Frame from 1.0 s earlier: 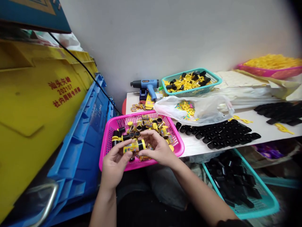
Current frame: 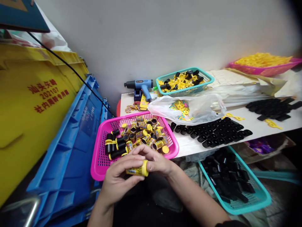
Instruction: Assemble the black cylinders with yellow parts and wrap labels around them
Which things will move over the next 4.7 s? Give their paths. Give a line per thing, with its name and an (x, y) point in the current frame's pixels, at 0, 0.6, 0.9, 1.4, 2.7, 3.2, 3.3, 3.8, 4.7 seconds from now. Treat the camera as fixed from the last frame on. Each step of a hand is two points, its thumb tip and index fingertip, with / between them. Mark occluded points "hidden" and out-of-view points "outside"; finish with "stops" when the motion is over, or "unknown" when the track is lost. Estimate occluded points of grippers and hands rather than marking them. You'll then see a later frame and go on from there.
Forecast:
black cylinder with yellow cap: (139, 168) (137, 140) hidden hidden hidden hidden hidden hidden hidden
yellow printed label sleeve: (135, 169) (134, 141) hidden hidden hidden hidden hidden hidden hidden
black cylinder with yellow cap: (124, 159) (124, 159) (124, 159) (124, 159) (119, 156) (128, 147) (129, 147) (133, 149) (135, 155)
yellow printed label sleeve: hidden hidden hidden hidden (107, 151) (115, 153) (117, 153) (125, 152) (130, 158)
left hand: (143, 175)/(142, 164) (138, 140)/(138, 133) (135, 125)/(133, 116) (114, 148)/(117, 145) (103, 150)/(105, 148) (111, 154)/(114, 150) (111, 154)/(115, 150) (122, 152)/(123, 146) (138, 160)/(134, 151)
right hand: (147, 169)/(133, 155) (164, 142)/(152, 141) (150, 146)/(149, 147) (133, 149)/(135, 150) (122, 159)/(119, 153) (129, 149)/(127, 142) (131, 148)/(128, 141) (134, 150)/(132, 144) (140, 152)/(132, 147)

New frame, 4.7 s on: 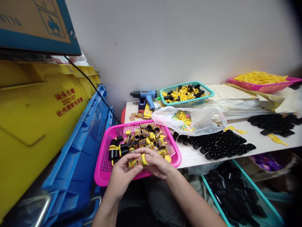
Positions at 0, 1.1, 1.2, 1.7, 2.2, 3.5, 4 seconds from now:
black cylinder with yellow cap: hidden hidden hidden (120, 158) (132, 149) (137, 165) (150, 136)
yellow printed label sleeve: hidden hidden hidden (114, 152) (119, 158) (133, 167) (148, 136)
left hand: (143, 166)/(139, 158) (119, 154)/(121, 149) (120, 154)/(122, 151) (114, 151)/(109, 143) (112, 157)/(114, 155) (141, 169)/(139, 161) (132, 157)/(126, 144)
right hand: (145, 158)/(137, 153) (145, 158)/(145, 154) (144, 157)/(145, 155) (122, 155)/(123, 152) (132, 152)/(129, 141) (143, 164)/(135, 157) (150, 142)/(150, 133)

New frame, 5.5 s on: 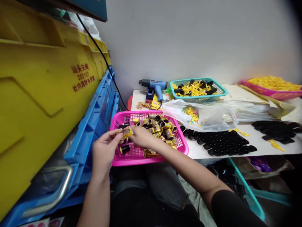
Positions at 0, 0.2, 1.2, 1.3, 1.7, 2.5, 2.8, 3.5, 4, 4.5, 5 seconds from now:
black cylinder with yellow cap: (125, 149) (128, 148) (147, 141) (145, 143) (148, 148) (132, 143) (128, 143) hidden hidden (127, 149) (127, 149)
yellow printed label sleeve: (127, 132) (125, 133) (136, 143) (138, 145) (142, 149) (128, 145) (127, 144) hidden hidden (126, 149) (126, 149)
yellow printed label sleeve: hidden hidden hidden hidden hidden hidden hidden (146, 153) (153, 142) (129, 136) (124, 139)
left hand: (124, 134)/(121, 129) (120, 135)/(118, 132) (145, 146)/(141, 138) (147, 148)/(143, 139) (152, 153)/(148, 143) (132, 146)/(132, 138) (130, 144)/(131, 139) (137, 142)/(139, 138) (151, 141)/(146, 135) (130, 136)/(126, 133) (120, 140)/(121, 139)

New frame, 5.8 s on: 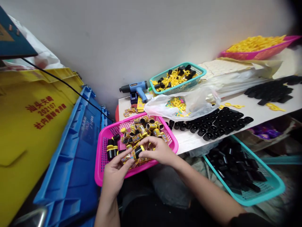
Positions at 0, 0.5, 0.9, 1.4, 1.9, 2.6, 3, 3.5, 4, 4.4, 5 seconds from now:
black cylinder with yellow cap: (137, 152) (140, 163) (141, 163) (134, 165) (114, 160) hidden hidden (114, 159) stops
yellow printed label sleeve: (129, 157) (132, 167) (136, 165) (130, 167) (113, 161) hidden hidden (113, 160) stops
black cylinder with yellow cap: hidden hidden hidden hidden hidden hidden hidden hidden (101, 145) (101, 145) (112, 137)
yellow printed label sleeve: hidden hidden hidden hidden hidden (135, 152) (139, 151) (132, 149) (129, 159) (107, 158) (110, 159)
left hand: (133, 158)/(131, 149) (140, 168)/(138, 159) (144, 169)/(140, 158) (138, 169)/(134, 160) (113, 159)/(107, 152) (115, 159)/(118, 155) (133, 150)/(131, 148) (134, 153)/(128, 142) (129, 163)/(124, 146) (107, 158)/(104, 157) (102, 162)/(105, 158)
right hand: (137, 157)/(139, 148) (143, 156)/(135, 155) (146, 158)/(135, 153) (136, 162)/(131, 156) (123, 170)/(131, 172) (136, 153)/(141, 151) (137, 145)/(146, 146) (134, 148)/(139, 146) (126, 160)/(124, 151) (109, 142)/(109, 141) (111, 143)/(108, 134)

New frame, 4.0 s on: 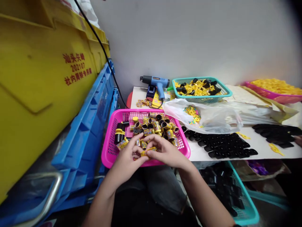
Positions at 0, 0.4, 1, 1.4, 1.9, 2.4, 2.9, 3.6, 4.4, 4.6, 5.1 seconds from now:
black cylinder with yellow cap: (121, 127) (121, 127) (133, 122) (154, 143) (160, 149) (156, 154) (154, 138) hidden hidden hidden hidden
yellow printed label sleeve: (148, 151) (125, 142) (124, 144) (134, 149) (145, 149) (151, 156) (149, 138) hidden hidden hidden hidden
yellow printed label sleeve: hidden hidden hidden hidden hidden hidden hidden hidden (138, 143) (128, 147) (118, 144)
left hand: (147, 155)/(143, 135) (127, 143)/(121, 140) (118, 144)/(118, 141) (130, 149)/(130, 145) (140, 151)/(139, 145) (158, 160)/(154, 149) (158, 140)/(153, 130) (142, 151)/(141, 145) (141, 151)/(132, 140) (125, 147)/(121, 145) (113, 144)/(112, 141)
right hand: (147, 151)/(145, 141) (127, 126)/(126, 126) (131, 128)/(130, 118) (154, 149)/(147, 133) (162, 152)/(159, 142) (166, 151)/(155, 146) (162, 138)/(156, 138) (158, 151)/(155, 151) (139, 142)/(140, 134) (133, 125)/(131, 126) (130, 135)/(126, 129)

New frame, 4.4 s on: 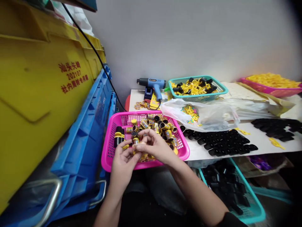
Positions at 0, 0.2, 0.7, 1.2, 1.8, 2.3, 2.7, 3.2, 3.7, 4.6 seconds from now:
black cylinder with yellow cap: hidden (130, 130) (126, 130) (145, 145) (143, 154) (143, 159) (139, 153) (145, 160) (149, 167) (123, 140)
yellow printed label sleeve: (136, 145) (127, 149) (117, 147) (130, 151) (139, 157) (139, 160) (137, 155) (144, 162) (149, 169) (121, 142)
left hand: (140, 152)/(131, 142) (124, 149)/(120, 147) (112, 147)/(111, 144) (127, 151)/(128, 148) (146, 158)/(142, 147) (145, 161)/(142, 152) (134, 156)/(137, 144) (135, 165)/(135, 161) (140, 170)/(141, 166) (131, 139)/(127, 133)
right hand: (137, 144)/(138, 135) (131, 127)/(129, 128) (129, 137)/(124, 131) (148, 141)/(145, 140) (150, 150)/(144, 148) (148, 153)/(142, 150) (143, 162)/(141, 143) (149, 168)/(149, 151) (153, 172)/(152, 153) (139, 148)/(134, 145)

